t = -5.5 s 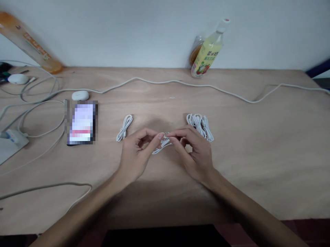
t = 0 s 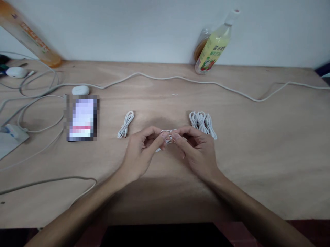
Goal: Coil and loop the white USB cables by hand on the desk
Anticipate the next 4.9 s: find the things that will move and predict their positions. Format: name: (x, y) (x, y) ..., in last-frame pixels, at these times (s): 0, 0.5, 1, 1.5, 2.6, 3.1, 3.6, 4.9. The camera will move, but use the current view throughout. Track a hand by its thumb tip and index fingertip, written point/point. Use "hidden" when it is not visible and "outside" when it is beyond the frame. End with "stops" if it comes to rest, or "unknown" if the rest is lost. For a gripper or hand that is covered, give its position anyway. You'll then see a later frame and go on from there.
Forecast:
left hand: (170, 134)/(168, 145) (167, 131)/(167, 140) (166, 129)/(166, 137) (171, 134)/(169, 139) (172, 131)/(167, 142) (169, 130)/(167, 141) (170, 133)/(166, 139) (165, 130)/(164, 134)
right hand: (170, 135)/(170, 138) (173, 132)/(172, 136) (174, 131)/(171, 135) (173, 133)/(171, 139) (168, 138)/(171, 145) (170, 139)/(172, 145) (171, 138)/(173, 144) (174, 132)/(174, 137)

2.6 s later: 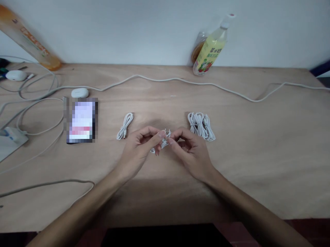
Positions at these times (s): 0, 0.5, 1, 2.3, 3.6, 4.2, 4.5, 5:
coiled white USB cable: (163, 143) (163, 143) (163, 143) (163, 143) (157, 129) (162, 135) (163, 135) (163, 139)
thin white twist tie: (167, 134) (167, 134) (168, 133) (171, 129) (173, 127) (173, 132) (174, 131) (177, 131)
left hand: (170, 132)/(166, 143) (168, 131)/(165, 142) (168, 134)/(165, 140) (164, 131)/(163, 135) (159, 130)/(158, 132) (165, 133)/(164, 137) (164, 130)/(168, 137) (169, 133)/(173, 139)
right hand: (167, 139)/(170, 146) (169, 140)/(171, 146) (170, 139)/(172, 145) (173, 133)/(173, 138) (175, 131)/(173, 135) (168, 137)/(166, 135) (168, 138)/(166, 135) (166, 135)/(166, 132)

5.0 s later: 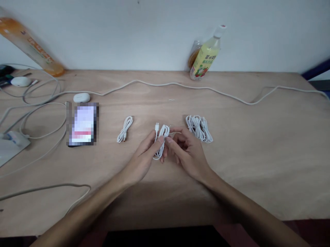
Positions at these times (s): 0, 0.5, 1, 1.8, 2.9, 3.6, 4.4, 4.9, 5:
left hand: (168, 135)/(172, 141) (170, 136)/(171, 144) (175, 139)/(169, 141) (170, 135)/(164, 135) (158, 129)/(159, 124) (158, 129)/(169, 134) (163, 131)/(173, 135) stops
right hand: (164, 137)/(164, 135) (165, 137)/(168, 142) (166, 136)/(171, 141) (166, 135)/(170, 142) (173, 130)/(168, 141) (170, 135)/(170, 145) (167, 137)/(168, 147) stops

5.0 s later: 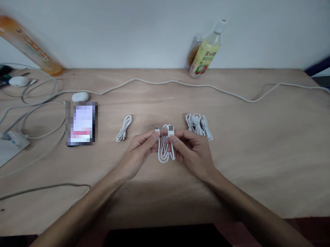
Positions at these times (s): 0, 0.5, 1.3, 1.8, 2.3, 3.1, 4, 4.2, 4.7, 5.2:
left hand: (162, 131)/(174, 133) (163, 132)/(174, 136) (163, 133)/(175, 136) (162, 133)/(175, 135) (163, 132)/(176, 137) (163, 132)/(176, 138) (161, 130)/(170, 136) (162, 131)/(167, 138) (168, 136)/(164, 143) (170, 136)/(163, 145)

